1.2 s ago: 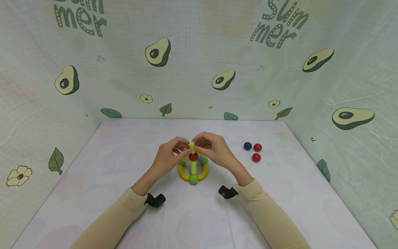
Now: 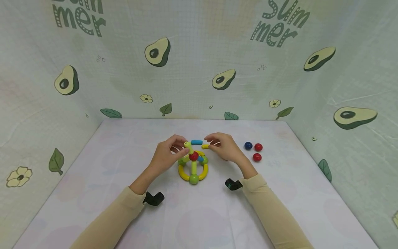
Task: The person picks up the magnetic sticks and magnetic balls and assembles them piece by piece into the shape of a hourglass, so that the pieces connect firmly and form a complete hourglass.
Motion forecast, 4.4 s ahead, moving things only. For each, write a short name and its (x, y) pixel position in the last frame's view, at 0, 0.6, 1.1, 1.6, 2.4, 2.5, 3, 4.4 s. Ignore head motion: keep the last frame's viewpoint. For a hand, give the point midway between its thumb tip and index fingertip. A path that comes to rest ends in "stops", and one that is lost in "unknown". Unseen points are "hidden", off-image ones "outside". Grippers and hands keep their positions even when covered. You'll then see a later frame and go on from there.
dark blue magnetic ball: (248, 146) (248, 146) (248, 146) (247, 145) (226, 136) (218, 136) (199, 137) (189, 138)
left hand: (188, 148) (193, 148) (195, 148) (195, 148) (195, 147) (194, 147) (194, 146) (188, 139)
right hand: (208, 144) (233, 141) (250, 145) (248, 147) (226, 138) (219, 138) (201, 138) (194, 140)

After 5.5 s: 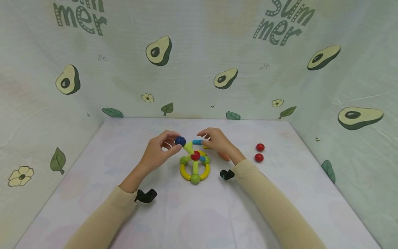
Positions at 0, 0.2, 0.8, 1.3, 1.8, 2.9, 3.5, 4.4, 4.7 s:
right hand: (200, 140) (198, 142) (199, 140) (202, 137) (200, 142) (197, 147) (196, 148) (233, 141) (260, 143)

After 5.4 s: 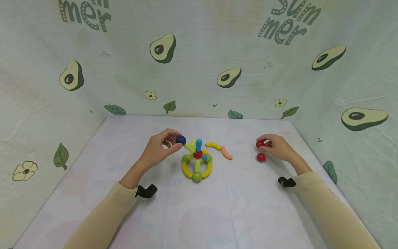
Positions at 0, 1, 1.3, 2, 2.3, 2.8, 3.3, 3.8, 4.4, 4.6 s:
red magnetic ball: (260, 144) (205, 135) (200, 137) stops
right hand: (261, 145) (206, 137) (201, 139) (199, 140) (204, 139) (218, 144) (223, 148) (225, 153) (226, 151) (227, 151)

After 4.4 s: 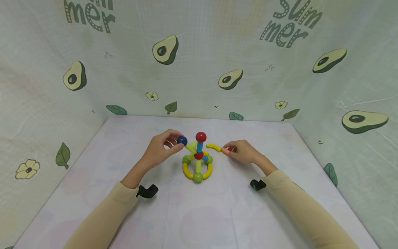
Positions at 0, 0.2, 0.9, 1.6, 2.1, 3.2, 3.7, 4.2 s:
red magnetic ball: (201, 137) (201, 137) (201, 137) (201, 137) (201, 137) (204, 137) (208, 137) (211, 137)
peach curved magnetic stick: (227, 151) (227, 150) (227, 149) (220, 137) (208, 123) (201, 121) (199, 124) (197, 128)
right hand: (227, 152) (228, 152) (229, 150) (220, 138) (209, 125) (200, 121) (199, 124) (197, 129)

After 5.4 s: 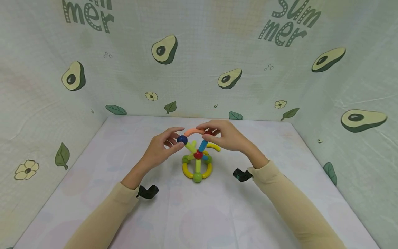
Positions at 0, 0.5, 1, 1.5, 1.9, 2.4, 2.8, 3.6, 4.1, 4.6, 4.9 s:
dark blue magnetic ball: (182, 140) (182, 142) (181, 144) (181, 145) (182, 147) (183, 147) (184, 149) (184, 149) (184, 149) (179, 148) (177, 148)
blue straight magnetic stick: (203, 146) (203, 145) (200, 144) (199, 143) (198, 142) (198, 143) (197, 143) (197, 143) (196, 143) (193, 142) (191, 142)
red magnetic ball: (209, 135) (208, 135) (203, 132) (199, 130) (197, 130) (197, 130) (195, 131) (194, 130) (194, 130) (191, 131) (189, 130)
peach curved magnetic stick: (193, 131) (193, 130) (189, 131) (186, 132) (185, 133) (185, 134) (184, 136) (183, 136) (183, 136) (179, 135) (177, 134)
right hand: (200, 134) (205, 136) (201, 133) (198, 132) (197, 132) (196, 131) (195, 132) (208, 133) (202, 140) (197, 142) (195, 146)

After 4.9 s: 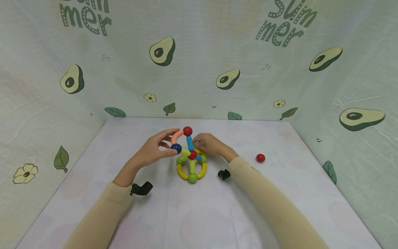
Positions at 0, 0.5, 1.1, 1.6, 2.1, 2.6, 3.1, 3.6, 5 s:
light green straight magnetic stick: (195, 147) (198, 147) (202, 142) (207, 134) (205, 135) (200, 140) (197, 143) stops
right hand: (195, 147) (200, 147) (203, 143) (207, 137) (205, 138) (201, 143) (198, 146) (197, 147) (226, 145)

